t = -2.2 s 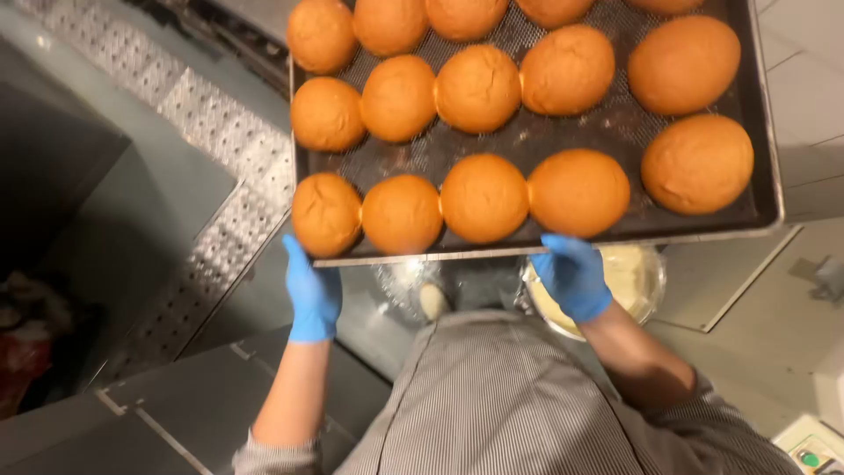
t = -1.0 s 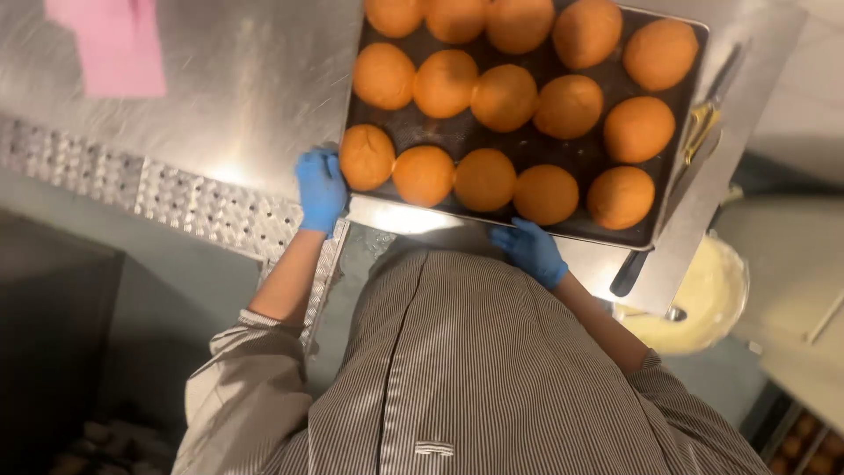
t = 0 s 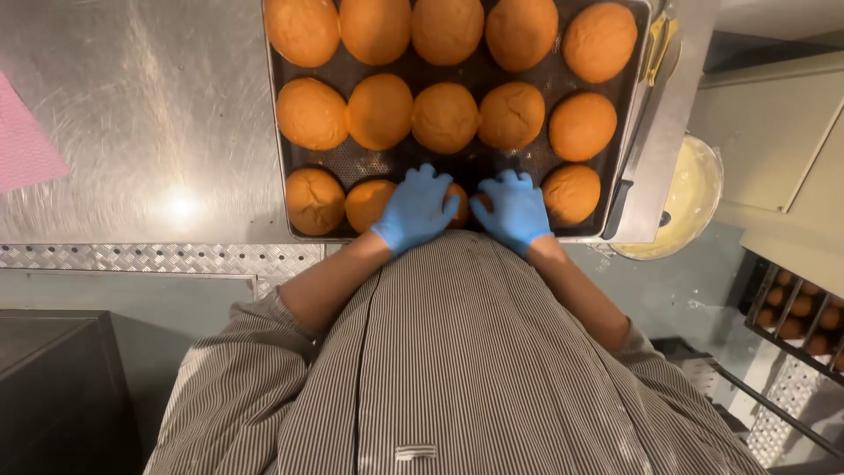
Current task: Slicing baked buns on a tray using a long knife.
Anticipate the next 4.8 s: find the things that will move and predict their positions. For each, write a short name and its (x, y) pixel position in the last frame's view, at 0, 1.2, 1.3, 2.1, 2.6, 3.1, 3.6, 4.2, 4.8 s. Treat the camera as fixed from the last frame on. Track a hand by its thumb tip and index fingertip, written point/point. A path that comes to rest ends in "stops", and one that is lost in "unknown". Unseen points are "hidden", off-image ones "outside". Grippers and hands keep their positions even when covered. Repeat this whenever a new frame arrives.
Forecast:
yellow plastic dough scraper: hidden hidden hidden hidden outside outside outside (672, 203) (630, 128)
golden baked bun: (302, 26) (302, 26) (302, 26) (302, 26) (302, 26) (302, 26) (302, 26) (302, 26) (322, 31)
golden baked bun: (599, 42) (599, 42) (599, 42) (599, 42) (599, 42) (599, 42) (599, 42) (599, 42) (587, 56)
golden baked bun: (313, 113) (313, 113) (313, 113) (313, 113) (313, 113) (313, 113) (313, 113) (313, 113) (332, 114)
golden baked bun: (314, 201) (314, 201) (314, 201) (314, 201) (314, 201) (314, 201) (314, 201) (314, 201) (337, 195)
left hand: (455, 199)/(446, 187) (450, 122)/(441, 132) (530, 131)/(524, 137) (701, 222)/(695, 224) (810, 245)/(802, 244) (742, 260)/(734, 257) (718, 295)/(710, 285) (581, 328)/(579, 314) (317, 132)/(310, 119)
right hand: (475, 203)/(484, 191) (661, 199)/(651, 214) (688, 223)/(677, 244) outside/(839, 261) outside outside outside (680, 217)/(691, 208) (636, 144)/(648, 139)

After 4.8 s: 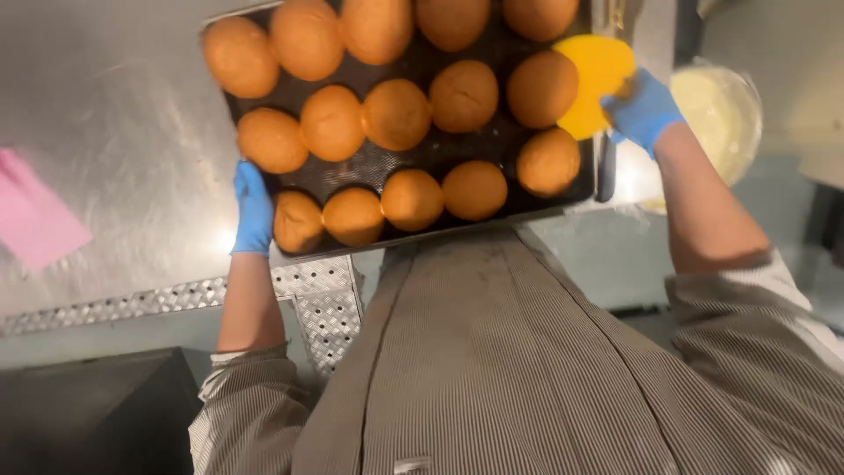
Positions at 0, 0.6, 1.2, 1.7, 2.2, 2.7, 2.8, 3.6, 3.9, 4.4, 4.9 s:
dark metal baking tray: (406, 112) (396, 108) (400, 89) (412, 125) (405, 129) (410, 134) (412, 136) (404, 109) (391, 110) (375, 114) (356, 119)
yellow plastic dough scraper: (593, 82) (562, 72) (484, 23) (443, 73) (427, 70) (403, 91) (408, 103) (365, 67) (353, 84) (325, 64) (315, 76)
golden baked bun: (240, 57) (238, 60) (235, 41) (255, 79) (269, 101) (277, 89) (281, 87) (280, 55) (275, 52) (269, 56) (264, 55)
golden baked bun: (307, 37) (307, 46) (308, 29) (322, 55) (324, 64) (334, 55) (341, 59) (335, 24) (333, 27) (316, 19) (310, 26)
golden baked bun: (377, 25) (376, 30) (379, 12) (388, 35) (383, 37) (393, 32) (403, 41) outside (389, 7) hidden hidden
golden baked bun: (452, 16) (447, 15) outside (458, 16) (442, 9) (451, 15) (460, 28) (440, 1) (426, 12) (404, 9) (384, 29)
golden baked bun: (539, 9) (532, 2) outside (537, 7) (517, 0) (519, 25) (524, 37) (487, 14) (471, 18) (448, 23) (427, 39)
golden baked bun: (272, 140) (268, 138) (260, 116) (276, 145) (276, 148) (284, 142) (294, 148) (303, 127) (298, 127) (290, 131) (288, 134)
golden baked bun: (332, 123) (332, 125) (325, 103) (336, 130) (328, 134) (333, 132) (342, 140) (352, 116) (343, 121) (290, 129) (264, 139)
golden baked bun: (396, 113) (397, 117) (390, 100) (400, 124) (390, 127) (400, 133) (405, 144) (378, 122) (368, 130) (337, 133) (307, 143)
golden baked bun: (463, 95) (460, 96) (456, 83) (443, 115) (433, 130) (430, 146) (435, 154) (398, 133) (383, 137) (362, 143) (342, 149)
golden baked bun: (542, 88) (528, 81) (532, 68) (537, 109) (509, 114) (499, 135) (504, 145) hidden hidden hidden hidden
golden baked bun: (297, 222) (295, 219) (281, 199) (294, 222) (295, 224) (297, 221) (306, 227) (311, 206) (306, 206) (297, 210) (287, 212)
golden baked bun: (353, 216) (354, 217) (341, 199) (354, 221) (352, 221) (359, 219) (366, 224) (375, 201) (371, 201) (365, 204) (359, 206)
golden baked bun: (411, 199) (413, 201) (398, 181) (412, 206) (406, 206) (410, 206) (417, 213) (412, 188) (403, 189) (388, 193) (374, 198)
golden baked bun: (473, 190) (473, 188) (470, 192) (468, 196) (457, 198) (459, 203) (466, 209) (449, 185) (437, 186) (415, 191) (392, 198)
golden baked bun: (547, 162) (541, 158) (536, 152) (534, 174) (515, 178) (512, 186) (517, 192) (484, 171) (470, 175) (454, 176) (437, 186)
left hand: (251, 164)/(249, 151) (252, 158)/(219, 147) (534, 157)/(528, 108) (255, 185)/(254, 184) (257, 191)/(253, 182) (269, 189)/(266, 176) (268, 185)/(264, 171) (289, 167)/(285, 163) (284, 166)/(281, 164) (280, 169)/(279, 167) (278, 170)/(276, 169)
right hand: (605, 98)/(620, 89) (585, 76)/(586, 57) (525, 15)/outside (472, 81)/(477, 64) (457, 68)/(472, 44) (429, 93)/(437, 70) (426, 106)/(430, 80) (383, 53)/(389, 34) (385, 83)/(390, 78) (347, 50)/(349, 29) (330, 59)/(334, 40)

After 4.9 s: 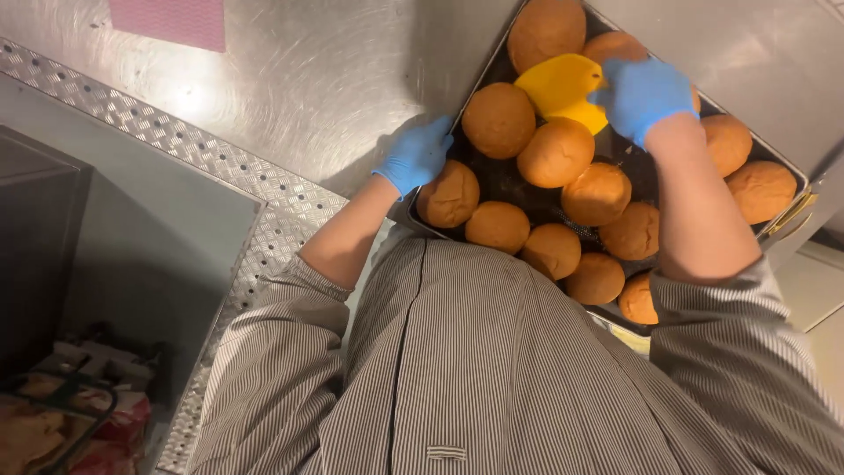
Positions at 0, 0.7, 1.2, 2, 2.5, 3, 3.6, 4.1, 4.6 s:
dark metal baking tray: (601, 178) (669, 200) stops
yellow plastic dough scraper: (563, 90) (609, 115) (654, 212) (542, 168) (581, 155) (574, 154) (579, 184) (626, 204) (632, 226)
golden baked bun: (546, 34) (598, 15) stops
golden baked bun: (615, 53) (670, 40) stops
golden baked bun: (721, 144) (801, 181) stops
golden baked bun: (761, 191) (838, 217) stops
golden baked bun: (498, 120) (596, 80) stops
golden baked bun: (555, 153) (649, 140) stops
golden baked bun: (596, 194) (709, 178) stops
golden baked bun: (632, 230) (739, 234) stops
golden baked bun: (447, 194) (484, 208) (484, 208) (509, 197) (528, 179) (498, 151) stops
golden baked bun: (497, 227) (534, 240) (534, 240) (534, 240) (534, 240) (552, 204) (532, 191) stops
golden baked bun: (551, 251) (609, 272) (609, 272) (609, 272) (609, 272) (609, 272) (590, 249) (598, 242) (608, 241)
golden baked bun: (595, 278) (665, 309) (665, 309) (665, 309) (665, 309) (665, 309) (665, 309) (658, 294) (668, 304)
golden baked bun: (640, 298) (680, 300) stops
left hand: (448, 137)/(443, 131) (480, 164)/(470, 158) (560, 216)/(570, 173) (527, 260)/(492, 211) (540, 257)/(502, 194) (545, 258)/(506, 198) (556, 264)/(527, 207) (577, 271)/(598, 248) (578, 275)/(603, 244)
right hand: (597, 92)/(613, 78) (642, 135)/(666, 130) (680, 233)/(694, 238) (562, 177)/(577, 160) (605, 154)/(625, 141) (608, 167)/(625, 153) (610, 209)/(615, 196) (646, 222)/(665, 210) (648, 244)/(660, 237)

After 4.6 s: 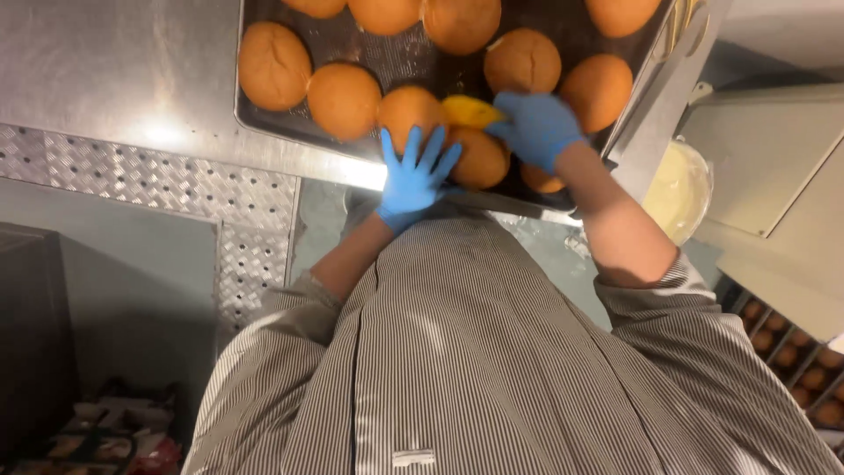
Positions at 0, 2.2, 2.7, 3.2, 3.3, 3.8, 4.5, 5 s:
yellow plastic dough scraper: (472, 112) outside outside outside outside outside outside outside
golden baked bun: (621, 8) outside (585, 7) (567, 20) stops
golden baked bun: (411, 117) (390, 50) stops
golden baked bun: (476, 157) (450, 127) stops
right hand: (492, 124)/(504, 114) outside outside outside outside outside outside outside

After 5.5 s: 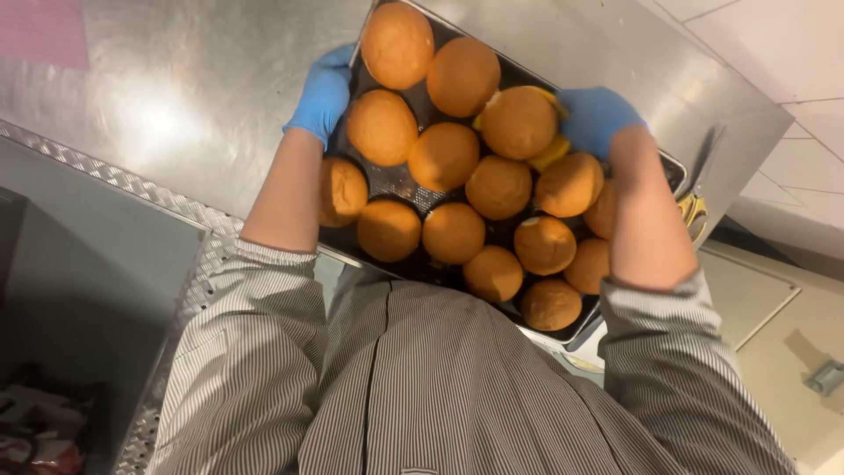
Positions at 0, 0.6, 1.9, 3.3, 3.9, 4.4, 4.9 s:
dark metal baking tray: (491, 182) (500, 182) (506, 181) (506, 181) (506, 181) (505, 184) (543, 190)
yellow plastic dough scraper: (538, 129) (539, 78) (475, 41) hidden (521, 171) (274, 147) (241, 146)
golden baked bun: (397, 45) (413, 50) (407, 44) (424, 52) (424, 52) (426, 40) (461, 44)
golden baked bun: (463, 77) (476, 80) (464, 91) (477, 113) (477, 113) (472, 107) (502, 110)
golden baked bun: (518, 123) (532, 126) (538, 119) (538, 119) (538, 119) (542, 100) (574, 106)
golden baked bun: (570, 185) (577, 176) (582, 170) (582, 170) (582, 170) (579, 150) (616, 161)
golden baked bun: (603, 211) (602, 213) hidden (622, 206) (622, 206) (638, 196) (671, 208)
golden baked bun: (381, 127) (398, 132) (400, 149) (400, 149) (400, 149) (407, 142) (448, 144)
golden baked bun: (443, 157) (459, 160) (450, 176) (450, 176) (464, 180) (476, 183) (504, 183)
golden baked bun: (498, 187) (513, 190) (522, 200) (522, 200) (522, 200) (519, 190) (554, 197)
golden baked bun: (545, 245) (554, 245) (559, 243) (559, 243) (559, 243) (562, 231) (588, 236)
golden baked bun: (589, 265) (591, 263) hidden (600, 261) (600, 261) (615, 251) (649, 262)
golden baked bun: (339, 191) (350, 194) (355, 195) (355, 195) (355, 195) (363, 186) (407, 186)
golden baked bun: (389, 230) (403, 233) (407, 237) (407, 237) (407, 237) (412, 220) (436, 218)
golden baked bun: (452, 232) (466, 235) (468, 247) (468, 247) (468, 247) (483, 242) (510, 244)
golden baked bun: (493, 273) (502, 273) (506, 279) (506, 279) (506, 279) (521, 269) (538, 272)
golden baked bun: (550, 305) (559, 303) (563, 299) (563, 299) (563, 299) (568, 289) (598, 299)
left hand: (346, 71)/(360, 47) (362, 80)/(380, 53) (387, 35)/outside (388, 87)/(376, 36) (425, 217)/(426, 176) (255, 140)/(238, 125) (383, 197)/(369, 173)
right hand: (568, 131)/(561, 112) (571, 104)/(584, 94) (516, 67)/(530, 58) unknown

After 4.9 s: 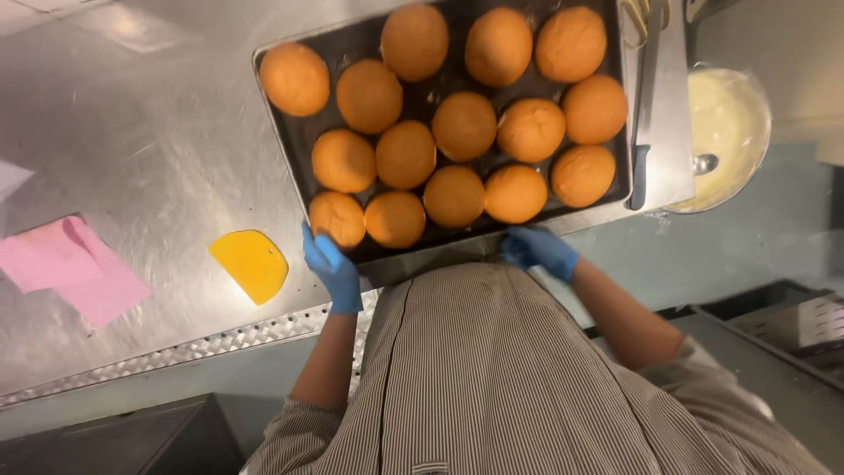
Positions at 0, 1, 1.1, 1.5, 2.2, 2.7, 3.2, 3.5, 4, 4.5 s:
dark metal baking tray: (448, 129) (378, 229) stops
long black-handled knife: (646, 99) (646, 99) (646, 99) (607, 103) (707, 96) (532, 129) (400, 220) (424, 227) (420, 223) (410, 224)
golden baked bun: (294, 79) (259, 80) (259, 80) (259, 80) (410, 224) (435, 240) (393, 221) (434, 226) (424, 210) (420, 218)
golden baked bun: (369, 95) (340, 96) stops
golden baked bun: (414, 41) (383, 45) stops
golden baked bun: (498, 46) (455, 60) stops
golden baked bun: (571, 44) (525, 62) stops
golden baked bun: (344, 161) (266, 239) stops
golden baked bun: (405, 154) (325, 247) stops
golden baked bun: (464, 125) (434, 137) stops
golden baked bun: (530, 129) (498, 130) (498, 130) (498, 130) (498, 130) (498, 130) (498, 130) hidden hidden hidden
golden baked bun: (595, 108) (547, 129) stops
golden baked bun: (336, 219) (262, 293) stops
golden baked bun: (394, 219) (345, 245) stops
golden baked bun: (454, 197) (426, 211) stops
golden baked bun: (516, 194) (476, 198) stops
golden baked bun: (583, 175) (515, 268) stops
left hand: (323, 243)/(303, 232) (306, 99)/(295, 109) (334, 87)/(315, 108) (287, 96)/(234, 41) (388, 267)/(389, 161) (382, 275)/(424, 183) (314, 250)/(380, 177) (358, 256)/(398, 182) (363, 240)/(424, 177) (342, 249)/(404, 169)
right hand: (510, 239)/(507, 254) (616, 175)/(618, 178) (611, 184)/(613, 182) (582, 211)/(598, 194) (596, 186)/(582, 188) (523, 215)/(514, 191) (517, 294)/(514, 274) (519, 297)/(522, 278) (529, 289)/(532, 274) (523, 292)/(529, 276)

